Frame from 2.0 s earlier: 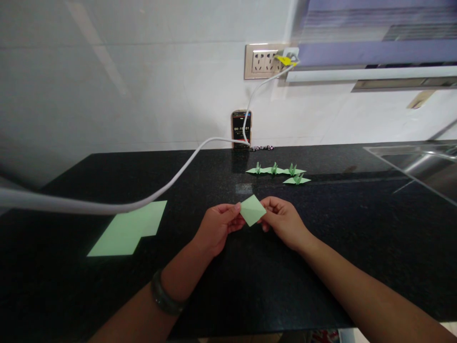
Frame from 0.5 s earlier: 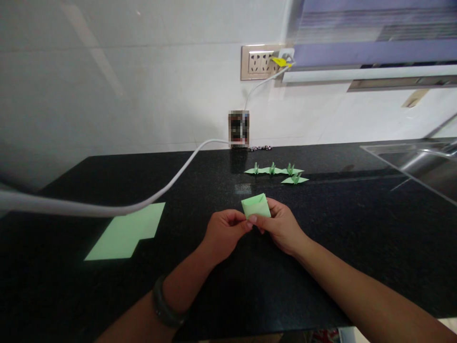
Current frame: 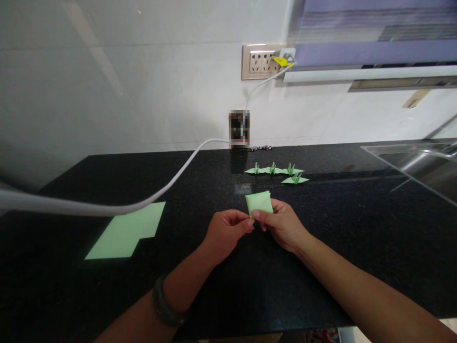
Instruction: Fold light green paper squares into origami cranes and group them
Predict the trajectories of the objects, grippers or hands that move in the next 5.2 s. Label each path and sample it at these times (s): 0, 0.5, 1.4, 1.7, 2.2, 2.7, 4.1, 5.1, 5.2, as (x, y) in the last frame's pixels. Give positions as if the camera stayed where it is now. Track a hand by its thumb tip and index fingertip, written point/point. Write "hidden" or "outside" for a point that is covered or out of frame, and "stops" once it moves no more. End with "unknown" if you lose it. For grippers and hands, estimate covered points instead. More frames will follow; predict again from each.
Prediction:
folded light green paper square: (259, 205) (258, 205) (252, 211) (252, 212) (251, 216) (254, 209) (257, 213) (257, 220) (258, 221)
left hand: (255, 222)/(254, 224) (255, 221)/(254, 225) (253, 219)/(243, 227) (250, 216)/(242, 223) (246, 213)/(239, 221) (254, 222)/(250, 228) (255, 224)/(256, 230) (253, 226)/(251, 235) (254, 224)/(254, 232)
right hand: (253, 214)/(254, 212) (255, 210)/(256, 214) (250, 218)/(249, 221) (250, 218)/(247, 221) (250, 222)/(249, 225) (252, 215)/(251, 218) (251, 218)/(252, 215) stops

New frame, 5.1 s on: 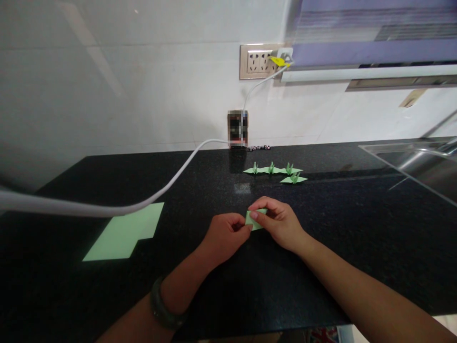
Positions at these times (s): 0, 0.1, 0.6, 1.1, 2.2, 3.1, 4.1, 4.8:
folded light green paper square: (256, 219) (256, 220) (256, 225) (254, 223) (254, 222) (251, 215) (248, 208) (249, 209)
left hand: (251, 226)/(250, 234) (252, 224)/(252, 232) (251, 220)/(254, 224) (249, 219)/(251, 225) (250, 217)/(253, 220) (246, 211)/(247, 215) (251, 217)/(251, 222) (252, 218)/(251, 223)
right hand: (252, 215)/(250, 210) (253, 213)/(250, 211) (253, 215)/(250, 213) (253, 215)/(248, 213) (255, 214)/(249, 213) (250, 215)/(254, 201) (256, 209)/(260, 204) (259, 207)/(261, 206)

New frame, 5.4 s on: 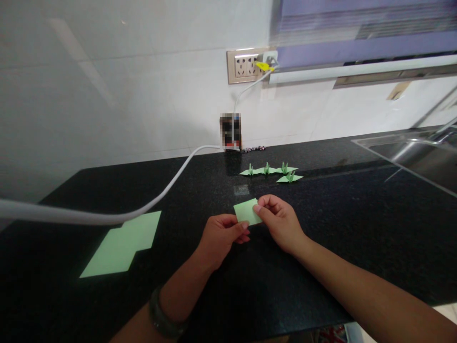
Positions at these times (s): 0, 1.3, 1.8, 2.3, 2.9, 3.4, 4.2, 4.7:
left hand: (250, 223)/(249, 227) (249, 223)/(249, 226) (243, 216)/(242, 220) (239, 215)/(242, 222) (252, 225)/(252, 234) (246, 220)/(248, 227) (239, 213)/(242, 211) (235, 211)/(237, 209)
right hand: (256, 207)/(259, 211) (254, 206)/(251, 214) (252, 208)/(251, 217) (251, 210)/(249, 218) (253, 208)/(251, 213) (252, 208)/(251, 221) (249, 212)/(251, 212) (250, 212)/(254, 207)

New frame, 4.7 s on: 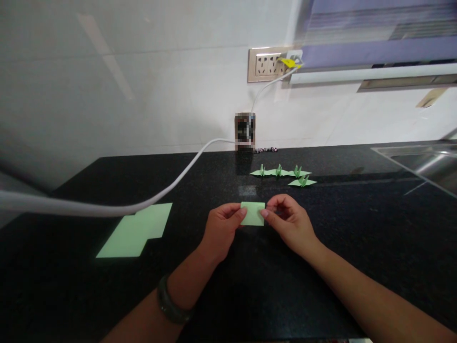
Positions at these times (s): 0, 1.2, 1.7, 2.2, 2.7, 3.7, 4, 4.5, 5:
folded light green paper square: (252, 213) (249, 209) (249, 209) (248, 208) (256, 217) (259, 218) stops
right hand: (263, 213)/(267, 207) (265, 214)/(260, 206) (264, 217)/(257, 201) (263, 218)/(254, 204) (265, 211)/(259, 208) (267, 214)/(261, 211) (268, 215)/(261, 211) (261, 218)/(256, 215) (262, 217)/(255, 219)

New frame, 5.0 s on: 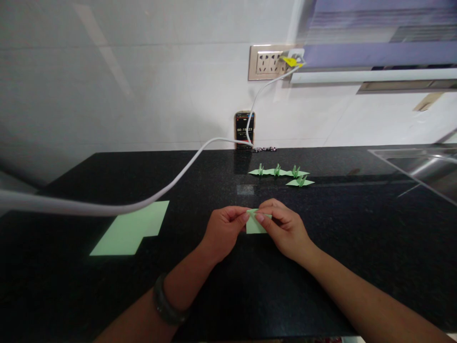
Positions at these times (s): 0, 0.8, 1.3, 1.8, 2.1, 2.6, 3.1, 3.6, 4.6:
folded light green paper square: (258, 221) (259, 222) (258, 224) (254, 221) (255, 222) (254, 225) (254, 218) (249, 213) (249, 218)
left hand: (252, 214)/(256, 210) (252, 214)/(257, 210) (251, 215)/(256, 212) (247, 212)/(250, 213) (253, 217)/(252, 214) (252, 214)/(250, 219) (248, 211)/(251, 211) (243, 208)/(246, 205) (245, 208)/(248, 209)
right hand: (260, 217)/(253, 219) (258, 220)/(251, 215) (257, 219)/(251, 216) (256, 217)/(259, 214) (256, 217)/(261, 219) (254, 220)/(258, 221) (258, 216)/(262, 210) (259, 213)/(263, 211) (259, 223)/(248, 217)

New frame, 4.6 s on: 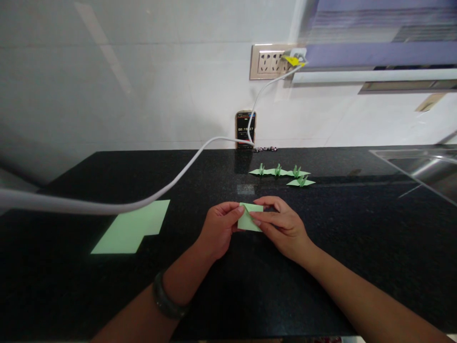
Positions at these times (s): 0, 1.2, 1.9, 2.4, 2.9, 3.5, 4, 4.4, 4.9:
folded light green paper square: (250, 217) (248, 223) (249, 223) (249, 223) (253, 227) (247, 221) (249, 223) stops
left hand: (246, 208)/(249, 209) (250, 210)/(248, 216) (249, 211)/(248, 216) (248, 211)/(248, 216) (254, 215)/(252, 222) (246, 209)/(245, 216) (247, 210)/(247, 217) (258, 220)/(251, 221) (246, 206)/(251, 217)
right hand: (260, 222)/(249, 216) (260, 228)/(247, 226) (253, 226)/(256, 227) (255, 227)/(256, 230) (252, 225)/(257, 230) (259, 221)/(257, 226) (253, 225)/(255, 228) (253, 225)/(256, 229) (256, 224)/(260, 229)

